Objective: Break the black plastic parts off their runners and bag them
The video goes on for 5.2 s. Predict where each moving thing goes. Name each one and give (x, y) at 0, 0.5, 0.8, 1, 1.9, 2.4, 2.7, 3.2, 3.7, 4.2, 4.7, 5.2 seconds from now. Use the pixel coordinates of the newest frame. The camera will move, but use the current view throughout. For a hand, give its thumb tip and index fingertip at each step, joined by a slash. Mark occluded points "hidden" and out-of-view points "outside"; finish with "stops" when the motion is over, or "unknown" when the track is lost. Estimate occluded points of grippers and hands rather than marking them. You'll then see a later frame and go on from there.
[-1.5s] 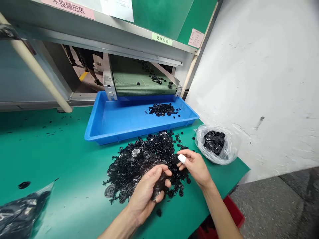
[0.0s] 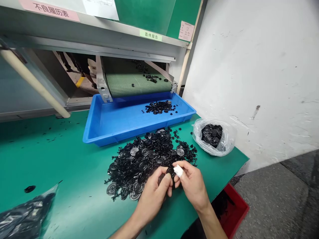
handful of black plastic discs: (162, 181) (157, 181) (157, 181) (156, 178) hidden hidden hidden hidden (158, 175) (155, 179) (160, 187) (159, 184)
black plastic disc: hidden (180, 150) (181, 147) (181, 146) (172, 178) (170, 176) (169, 176) (168, 174) (163, 171) hidden hidden hidden
left hand: (172, 172)/(174, 180) (163, 163)/(164, 172) (165, 163)/(166, 161) (161, 161)/(164, 162) (169, 171)/(169, 182) (168, 171)/(170, 181) (167, 168)/(167, 179) (166, 169)/(168, 179) (169, 167)/(168, 177) (160, 159)/(163, 163) (168, 164)/(170, 173) (165, 165)/(166, 173)
right hand: (176, 168)/(172, 167) (182, 165)/(173, 163) (185, 147)/(178, 145) (185, 147)/(180, 150) (180, 181)/(174, 180) (175, 178)/(167, 176) (175, 172)/(168, 170) (174, 171)/(168, 172) (174, 172)/(165, 170) (189, 156)/(179, 155) (181, 166)/(171, 167) (183, 167)/(173, 172)

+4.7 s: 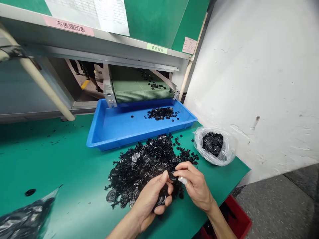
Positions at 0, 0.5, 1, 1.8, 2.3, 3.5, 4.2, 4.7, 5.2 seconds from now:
handful of black plastic discs: (161, 196) (160, 193) (160, 190) hidden hidden hidden (155, 188) (154, 187) (160, 183)
black plastic disc: (173, 175) (168, 177) (166, 175) (171, 180) (169, 180) hidden (164, 179) hidden hidden
black plastic disc: hidden hidden hidden hidden hidden hidden hidden (184, 153) (173, 172)
left hand: (170, 173)/(171, 182) (167, 173)/(167, 181) (164, 171)/(165, 180) (170, 179)/(172, 185) (168, 174)/(170, 182) (179, 195)/(183, 204) (164, 169)/(166, 174) (158, 168)/(162, 168) (169, 172)/(172, 172)
right hand: (183, 175)/(173, 176) (184, 176)/(174, 181) (188, 170)/(178, 164) (176, 185)/(168, 176) (178, 170)/(174, 172) (178, 181)/(169, 179) (190, 156)/(184, 153) (187, 154)/(181, 152) (175, 171)/(172, 167)

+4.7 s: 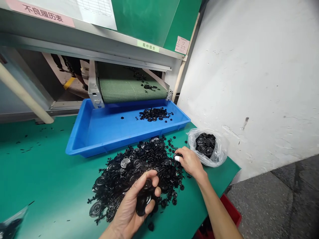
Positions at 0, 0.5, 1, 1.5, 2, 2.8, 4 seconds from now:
handful of black plastic discs: (145, 197) (152, 191) (150, 193) (149, 194) (147, 196) (149, 193) (146, 193)
black plastic disc: (178, 156) (166, 177) (165, 192) (160, 186) (155, 181) hidden hidden
black plastic disc: hidden hidden hidden hidden hidden (161, 168) (154, 178)
left hand: (149, 175)/(154, 174) (161, 179)/(165, 177) (164, 186)/(162, 203) (159, 181)/(157, 197) (153, 174)/(157, 174) (156, 174)/(159, 178) (155, 174)/(158, 173)
right hand: (180, 157)/(174, 155) (168, 177)/(165, 172) (173, 194)/(163, 194) (163, 188)/(155, 187) (175, 158)/(163, 154) (164, 175)/(163, 166) (182, 172)/(173, 169)

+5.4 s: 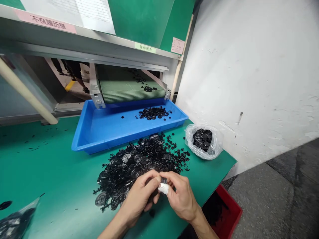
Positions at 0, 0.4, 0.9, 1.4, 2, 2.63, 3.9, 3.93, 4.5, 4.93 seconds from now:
handful of black plastic discs: (153, 191) (148, 184) (143, 183) (146, 188) (157, 179) hidden hidden hidden hidden hidden
black plastic disc: (163, 181) (156, 169) (148, 171) hidden hidden hidden hidden hidden hidden hidden
left hand: (162, 177)/(160, 186) (156, 166)/(157, 174) (147, 165)/(150, 164) (153, 168)/(154, 169) (162, 158)/(163, 162) unknown
right hand: (164, 183)/(157, 177) (177, 169)/(167, 165) (180, 169)/(171, 167) (175, 163)/(171, 159) (176, 165)/(173, 160) (177, 173)/(173, 175) (179, 167)/(176, 164) (179, 168)/(176, 164) (164, 188)/(161, 180) (159, 195)/(152, 203)

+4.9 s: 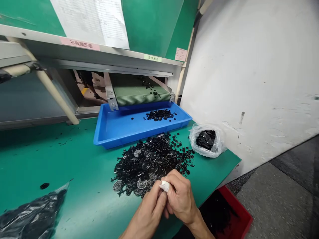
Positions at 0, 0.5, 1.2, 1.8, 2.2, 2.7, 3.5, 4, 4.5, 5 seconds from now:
black plastic disc: hidden (150, 182) (159, 183) hidden hidden hidden hidden hidden hidden hidden
black plastic disc: hidden hidden (166, 174) (160, 182) (158, 180) (157, 174) (155, 179) hidden hidden hidden
black plastic disc: hidden hidden hidden hidden hidden hidden (169, 166) (163, 180) (164, 184) (162, 183)
left hand: (169, 192)/(170, 200) (153, 176)/(156, 188) (159, 173)/(163, 180) (159, 177)/(160, 182) (156, 173)/(159, 175) (151, 169)/(159, 170) (152, 172)/(158, 176) (159, 176)/(159, 188) (164, 179)/(163, 190) (163, 178)/(164, 192)
right hand: (166, 181)/(161, 187) (180, 165)/(171, 163) (170, 175)/(167, 172) (164, 183)/(155, 180) (172, 171)/(163, 168) (179, 154)/(168, 153) (170, 169)/(167, 161) (164, 183)/(158, 178) (168, 187)/(158, 183) (163, 178)/(158, 181)

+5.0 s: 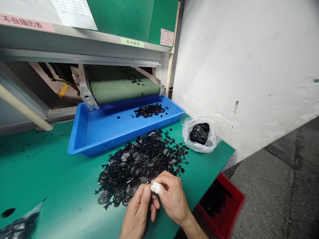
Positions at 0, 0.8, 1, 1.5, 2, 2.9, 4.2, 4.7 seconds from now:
black plastic disc: (153, 191) (150, 184) (151, 185) (143, 194) hidden hidden hidden hidden
black plastic disc: hidden hidden hidden hidden hidden (168, 143) (160, 174) (156, 180)
left hand: (153, 187)/(156, 201) (150, 182)/(153, 186) (149, 182)/(152, 178) (145, 183)/(146, 185) (150, 183)/(153, 181) (156, 184)/(158, 184) (159, 175)/(159, 181) (158, 177)/(157, 186)
right hand: (155, 184)/(149, 189) (179, 153)/(170, 154) (181, 159)/(173, 162) (180, 156)/(174, 159) (165, 165)/(157, 162) (176, 147)/(168, 145) (163, 177)/(160, 171) (168, 188)/(158, 188)

